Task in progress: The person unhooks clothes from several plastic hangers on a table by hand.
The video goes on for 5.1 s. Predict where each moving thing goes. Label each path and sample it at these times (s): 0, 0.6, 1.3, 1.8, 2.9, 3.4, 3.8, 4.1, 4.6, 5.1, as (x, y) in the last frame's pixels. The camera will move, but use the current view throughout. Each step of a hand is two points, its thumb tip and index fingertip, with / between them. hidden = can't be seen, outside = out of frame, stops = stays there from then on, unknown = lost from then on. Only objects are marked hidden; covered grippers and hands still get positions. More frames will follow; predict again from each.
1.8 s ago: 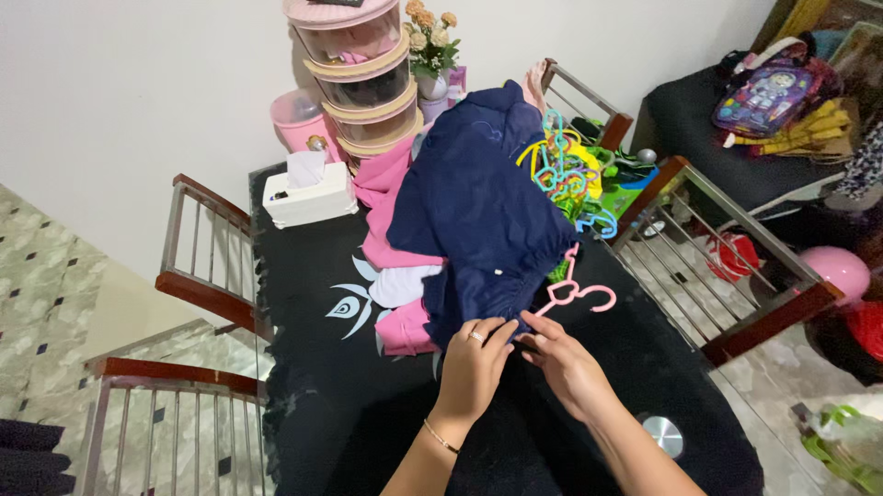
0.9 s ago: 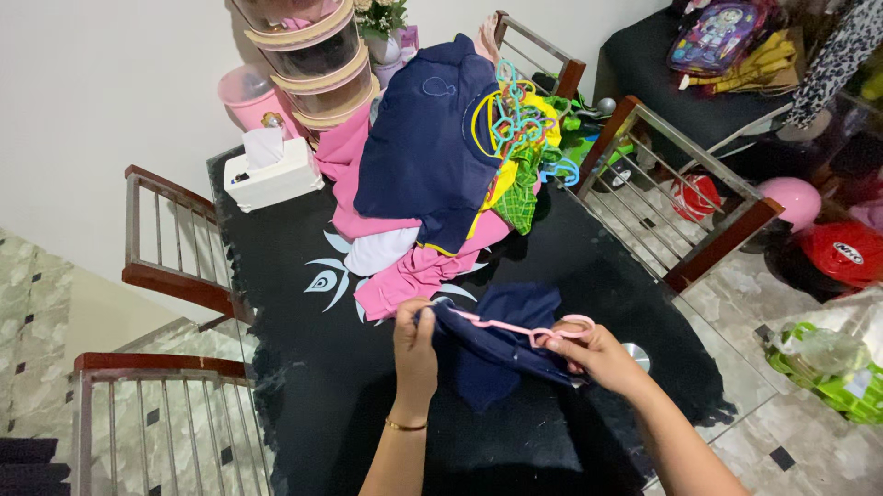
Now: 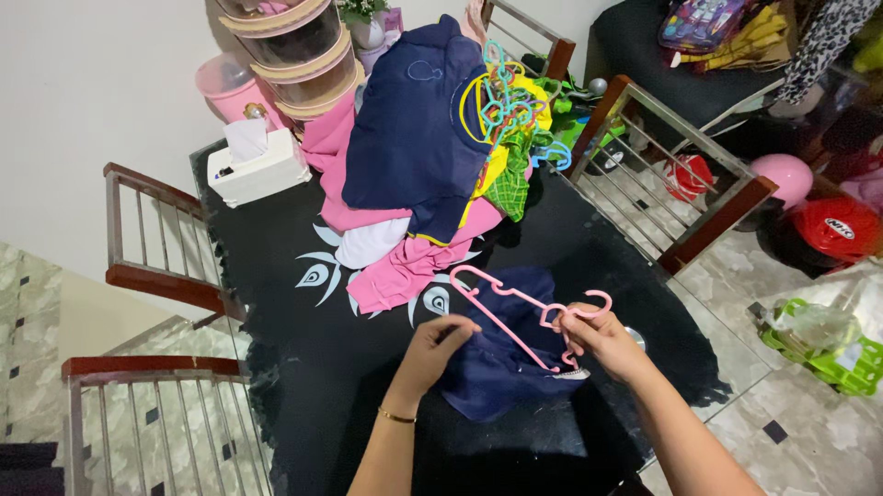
navy shorts: (504, 355) (506, 348) (509, 351) (511, 351) (505, 351) (516, 340) (505, 332) (492, 328) (494, 330) (390, 329)
pink plastic hanger: (531, 317) (530, 314) (528, 299) (520, 321) (481, 279) (513, 291) (564, 318) (561, 318) (635, 407) hidden
left hand: (470, 329)/(475, 332) (471, 329)/(467, 335) (480, 314)/(473, 317) (442, 300)/(451, 301) (494, 352)/(455, 306) (508, 365)/(472, 319) (503, 393)/(491, 349) (476, 374)/(461, 347) (471, 375)/(466, 343) (364, 355)/(336, 354)
right hand: (563, 317)/(557, 331) (567, 312)/(561, 320) (566, 298)/(564, 302) (555, 315)/(553, 327) (512, 307)/(500, 299) (505, 318)/(495, 313) (563, 321)/(569, 323) (552, 334)/(573, 311) (602, 398)/(627, 400) (518, 321)/(531, 311)

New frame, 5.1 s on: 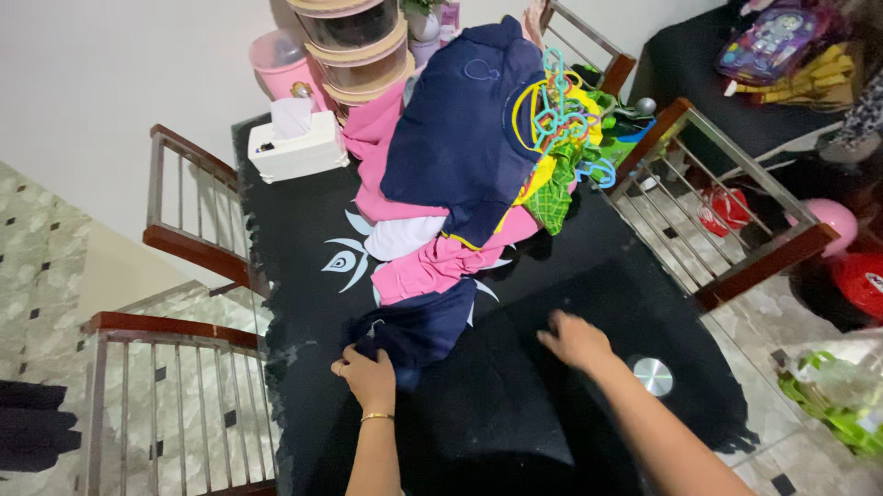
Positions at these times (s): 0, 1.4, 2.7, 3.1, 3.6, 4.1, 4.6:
navy shorts: (414, 331) (367, 362) (367, 362) hidden hidden hidden hidden
navy shirt with yellow trim: (462, 135) (491, 225) (431, 308) (417, 313) (379, 347) (347, 374) (329, 384)
teal plastic hanger: (546, 127) (577, 268) (623, 324) (576, 341) (649, 374) (739, 413) (739, 413)
red plastic hanger: hidden (529, 149) (529, 149) (529, 149) (529, 149) (530, 150) (540, 178)
left hand: (382, 352)/(354, 347) (512, 346)/(504, 339) (355, 333)/(359, 338) (387, 334)/(348, 324) (411, 365)/(384, 361) (377, 383)/(370, 394) (438, 333)/(415, 318)
right hand: (543, 339)/(557, 330) (549, 280)/(553, 273) (599, 271)/(594, 286) (543, 333)/(555, 332) (573, 353)/(578, 340) (520, 219)/(529, 206) (529, 251)/(529, 241)

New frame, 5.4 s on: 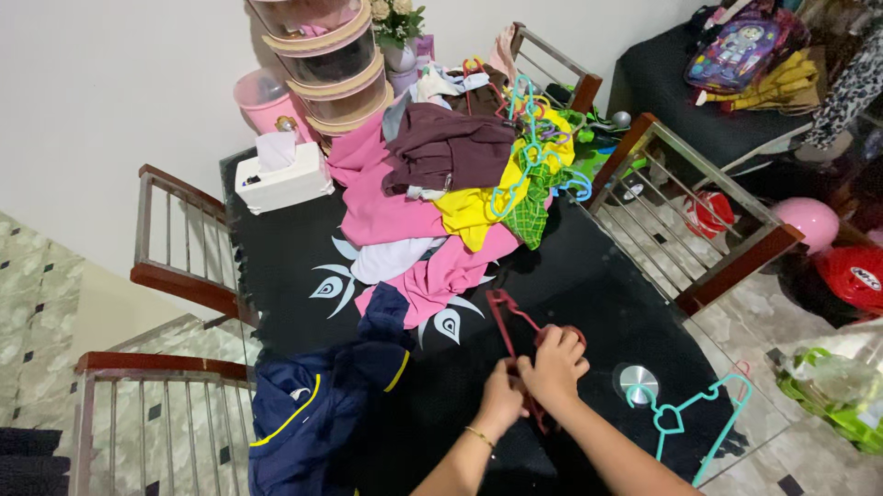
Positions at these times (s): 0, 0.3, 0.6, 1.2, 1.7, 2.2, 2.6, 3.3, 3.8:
teal plastic hanger: (693, 420) (693, 420) (716, 387) hidden hidden hidden hidden hidden hidden
red plastic hanger: (524, 351) (641, 386) (725, 417) hidden hidden hidden hidden hidden hidden
teal plastic hanger: (524, 158) (524, 158) (524, 158) (521, 138) (526, 220) (496, 251) (483, 296) (525, 335) (550, 336)
maroon garment: (448, 149) (448, 149) (448, 149) (448, 149) (442, 169) (423, 231) (437, 309) (383, 391) (348, 395)
left hand: (524, 382)/(521, 362) (550, 408)/(544, 396) (487, 301)/(480, 292) (501, 227)/(507, 220) (524, 333)/(528, 333) (443, 273)/(421, 245) (426, 296)/(407, 277) (264, 393)/(278, 353) (273, 366)/(229, 376)
right hand: (524, 363)/(547, 334) (538, 365)/(553, 339) (608, 404)/(622, 395) (559, 317)/(574, 317) (543, 240)/(530, 242) (512, 286)/(502, 282) (509, 304)/(499, 299) (526, 311)/(524, 317) (553, 332)/(595, 330)

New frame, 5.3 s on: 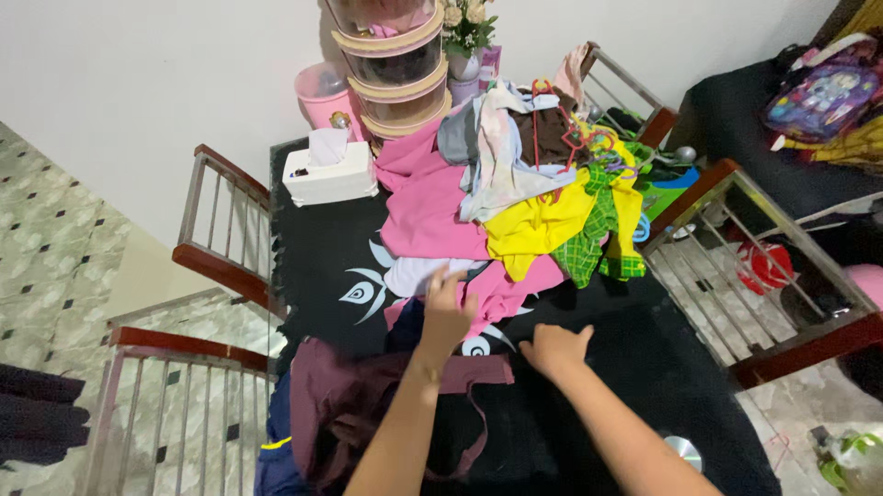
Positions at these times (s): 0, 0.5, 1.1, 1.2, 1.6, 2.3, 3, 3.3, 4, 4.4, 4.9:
white and pale blue garment: (502, 158) (502, 158) (503, 164) (508, 193) (507, 418) (513, 470) (488, 475) (404, 420) (391, 420) (366, 428) (342, 374)
red plastic hanger: (552, 135) (552, 135) (555, 142) (559, 156) (550, 347) (527, 364) (565, 361) (584, 384) (629, 395) hidden hidden
left hand: (473, 292)/(464, 274) (490, 247)/(485, 229) (497, 242)/(495, 236) (502, 278)/(499, 278) outside (529, 382)/(501, 355) (406, 351)/(401, 354) (288, 350)/(281, 356) (405, 390)/(405, 392) (427, 387)/(406, 374) (508, 306)/(486, 252)
right hand: (526, 348)/(544, 344) (515, 346)/(527, 346) (528, 345)/(532, 346) (542, 328)/(544, 330) (531, 352)/(539, 356) (553, 376)/(552, 364) (596, 352)/(585, 362) (592, 369)/(592, 368) (569, 371)/(555, 339) (575, 388)/(592, 391) (528, 344)/(542, 337)

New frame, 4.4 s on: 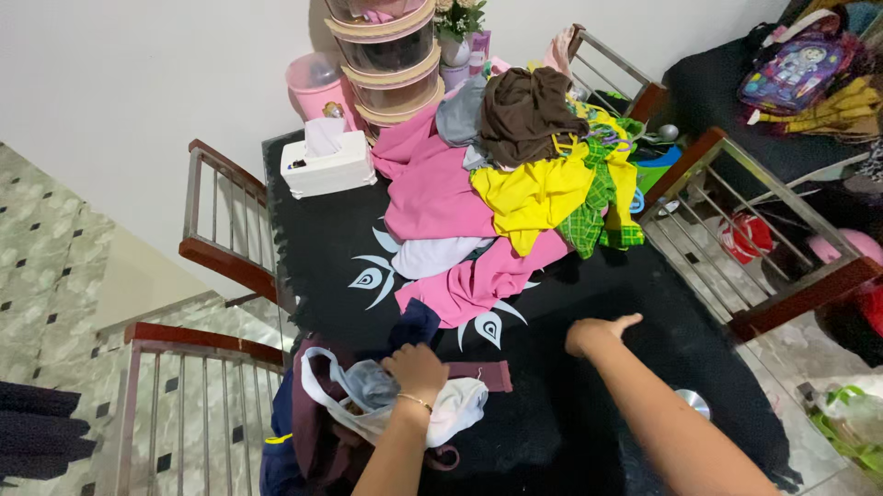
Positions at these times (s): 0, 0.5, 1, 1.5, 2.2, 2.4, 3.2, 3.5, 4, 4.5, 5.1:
white and pale blue garment: (400, 397) (388, 334) stops
pile of colorful clothes and hangers: (497, 196) (497, 196) (501, 209) (508, 205) (536, 232) (545, 255) (542, 291) (557, 299) (574, 301) stops
brown garment: (527, 116) (527, 116) (527, 116) (527, 116) (527, 116) (527, 116) (527, 116) (527, 116) (591, 209) (579, 286) (535, 341)
yellow plastic hanger: (568, 146) (568, 146) (568, 146) (568, 146) (568, 146) (568, 146) (568, 146) (644, 241) (661, 314) (567, 364) (575, 311)
left hand: (443, 366)/(421, 355) (518, 283)/(494, 231) (556, 305)/(560, 295) (490, 256)/(434, 221) (540, 293)/(524, 268) (554, 323)/(538, 298) (562, 377)/(527, 344) (570, 385)/(538, 346) (586, 250)/(560, 216) (536, 293)/(523, 273) (452, 291)/(451, 288)
right hand: (585, 358)/(601, 360) (538, 320)/(551, 312) (571, 275)/(580, 264) (558, 261)/(610, 236) (589, 278)/(586, 270) (608, 301)/(608, 295) (629, 269)/(682, 246) (640, 238)/(642, 251) (643, 323)/(651, 319) (572, 418)/(574, 337) (611, 343)/(589, 323)

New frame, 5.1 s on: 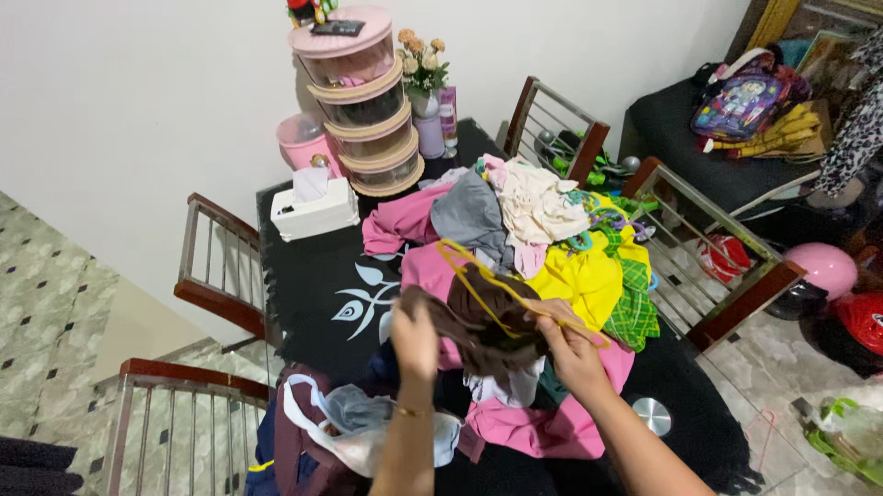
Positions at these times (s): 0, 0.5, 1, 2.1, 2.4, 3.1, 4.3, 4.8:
brown garment: (480, 324) (436, 349) (318, 397) (338, 411) stops
yellow plastic hanger: (504, 292) (559, 229) (573, 346) (666, 425) (741, 478) hidden hidden hidden
cream garment: (541, 203) (541, 203) (541, 203) (532, 215) (521, 239) (543, 343) (528, 363) (413, 398)
green plastic hanger: hidden hidden hidden (546, 207) (544, 224) (568, 312) (549, 319) (605, 280)
left hand: (419, 295)/(420, 293) (355, 341)/(349, 333) (397, 355)/(362, 350) (511, 287)/(505, 286) (491, 340)/(484, 339) (537, 474)/(537, 463) (496, 337)/(501, 336) (344, 360)/(340, 366)
right hand: (541, 320)/(525, 307) (629, 253)/(592, 268) (591, 298)/(588, 313) (619, 418)/(630, 420) (636, 456)/(658, 463) (553, 316)/(585, 291) (578, 306)/(574, 303) (624, 303)/(612, 309)

